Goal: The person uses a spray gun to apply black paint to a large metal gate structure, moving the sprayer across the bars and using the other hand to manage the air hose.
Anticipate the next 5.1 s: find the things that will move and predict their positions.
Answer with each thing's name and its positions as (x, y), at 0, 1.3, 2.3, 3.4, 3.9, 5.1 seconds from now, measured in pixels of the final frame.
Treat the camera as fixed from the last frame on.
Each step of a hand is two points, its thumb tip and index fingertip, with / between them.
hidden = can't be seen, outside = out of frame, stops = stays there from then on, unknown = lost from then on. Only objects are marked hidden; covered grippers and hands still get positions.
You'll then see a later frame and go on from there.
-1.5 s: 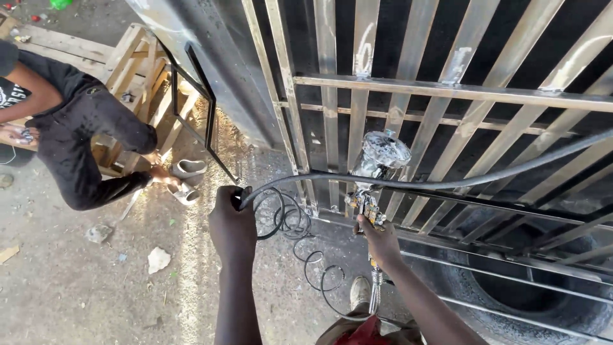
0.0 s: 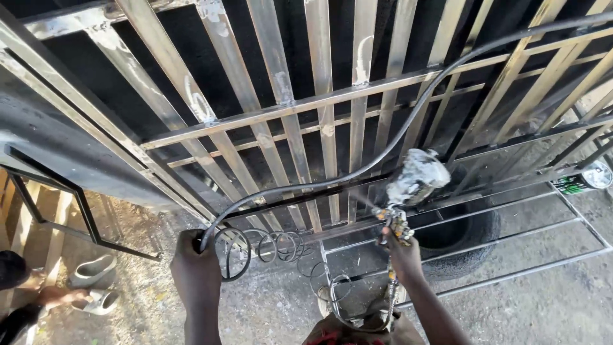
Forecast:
paint spray gun with metal cup: (404, 199) (593, 170) (583, 158) outside outside outside
gray coiled air hose: (222, 218) (518, 172) (573, 165) (593, 160) (594, 162) (553, 182)
left hand: (212, 236)/(208, 242) (511, 196)/(529, 211) (570, 193)/(593, 204) (600, 193)/(605, 195) (605, 201)/(610, 205) (572, 219)/(571, 235)
right hand: (384, 231)/(382, 231) (561, 187)/(546, 199) (565, 181)/(549, 194) outside outside outside

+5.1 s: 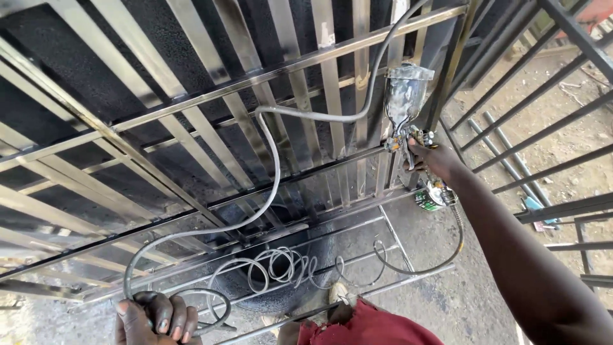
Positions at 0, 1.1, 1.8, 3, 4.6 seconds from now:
paint spray gun with metal cup: (406, 125) (304, 169) (270, 202) (249, 159) (241, 146)
gray coiled air hose: (136, 259) outside outside (153, 328) (193, 254)
left hand: (122, 303)/(152, 313) outside outside outside (194, 280)/(213, 268)
right hand: (411, 142)/(419, 147) (305, 196)/(309, 200) (266, 239)/(270, 239) (251, 195)/(251, 201) (255, 177)/(260, 191)

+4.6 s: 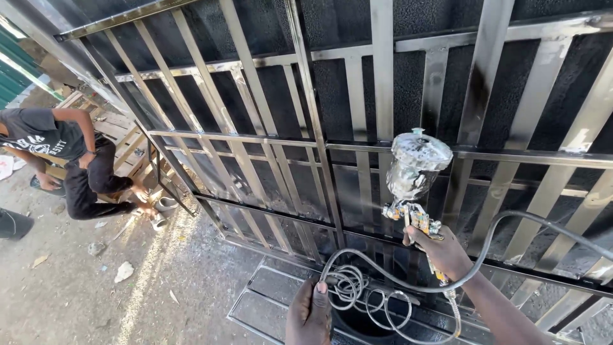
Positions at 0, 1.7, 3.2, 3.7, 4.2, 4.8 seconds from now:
paint spray gun with metal cup: (410, 194) (415, 114) (404, 291) (402, 282) (413, 215) (397, 190)
gray coiled air hose: (330, 261) (328, 266) hidden hidden (340, 330) (64, 237)
left hand: (322, 281)/(338, 282) (321, 277)/(322, 305) unknown
right hand: (409, 227)/(405, 241) (402, 153)/(395, 161) (395, 324)/(395, 338) (389, 313)/(387, 325) (394, 248)/(390, 255) (371, 221)/(371, 233)

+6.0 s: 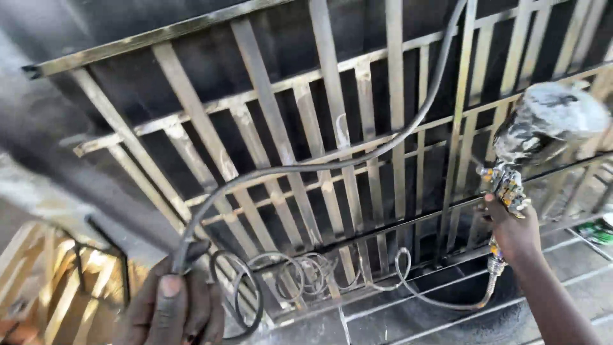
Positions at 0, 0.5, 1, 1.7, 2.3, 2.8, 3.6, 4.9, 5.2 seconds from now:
paint spray gun with metal cup: (522, 158) (513, 193) (516, 123) (495, 142) (548, 13) (505, 119) (463, 255) (454, 300) (451, 294)
gray coiled air hose: (196, 222) (194, 127) (270, 47) (201, 2) outside (270, 22) (341, 176) (356, 251) (353, 235)
left hand: (175, 287)/(205, 242) (185, 170)/(193, 155) (270, 78)/(273, 81) (222, 22)/(220, 51) (218, 13)/(212, 38) (284, 50)/(273, 67) (345, 197)/(337, 208) (351, 288)/(344, 286) (352, 261)/(346, 266)
right hand: (489, 197)/(489, 206) (479, 221)/(458, 242) (471, 152)/(454, 181) (457, 173)/(447, 194) (469, 62)/(532, 105) (451, 149)/(439, 172) (426, 262)/(415, 269) (417, 299)/(405, 298) (411, 307)/(403, 311)

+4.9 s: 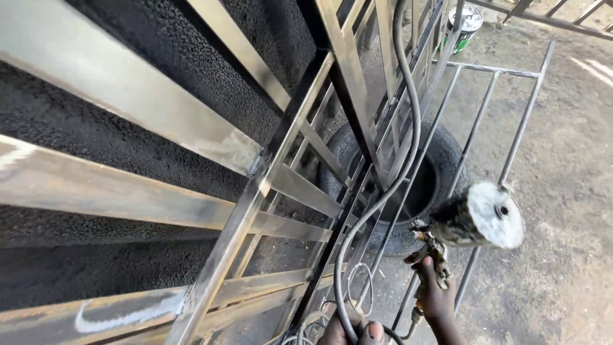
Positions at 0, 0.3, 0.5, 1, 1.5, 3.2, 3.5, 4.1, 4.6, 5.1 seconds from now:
paint spray gun with metal cup: (455, 228) (441, 217) (445, 202) (546, 154) (464, 176) outside outside outside outside outside
gray coiled air hose: (339, 273) (331, 282) (324, 284) (293, 288) (220, 334) outside outside outside outside outside
left hand: (373, 328)/(367, 335) (366, 329)/(361, 334) (364, 324)/(362, 338) (331, 332)/(345, 337) outside outside outside outside outside outside
right hand: (426, 258)/(410, 260) (420, 262)/(413, 268) (423, 242)/(412, 254) (472, 215)/(447, 212) (443, 222)/(416, 242) outside outside outside outside outside

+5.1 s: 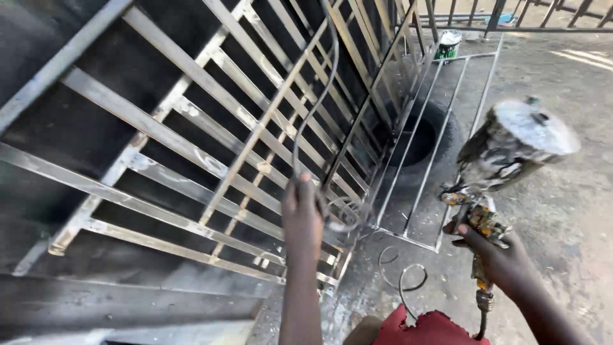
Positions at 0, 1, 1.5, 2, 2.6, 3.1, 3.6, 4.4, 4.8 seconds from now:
paint spray gun with metal cup: (487, 180) (328, 174) (345, 157) (330, 174) (333, 167) (325, 164) (327, 161) (330, 154) (316, 139)
gray coiled air hose: (296, 165) (161, 231) (117, 182) (124, 186) (126, 190) (128, 191) (129, 191) (164, 231) (163, 224)
left hand: (306, 177)/(321, 190) (161, 246)/(177, 256) (144, 175)/(130, 195) (144, 186)/(128, 195) (143, 184)/(140, 190) (142, 185)/(141, 190) (143, 184)/(141, 191) (141, 181)/(129, 178) (137, 179)/(135, 188)
right hand: (462, 228)/(451, 232) (330, 215)/(328, 228) (339, 199)/(336, 208) (330, 221)/(329, 234) (337, 215)/(334, 226) (326, 215)/(323, 221) (333, 211)/(332, 211) (334, 195)/(335, 203) (313, 175)/(312, 181)

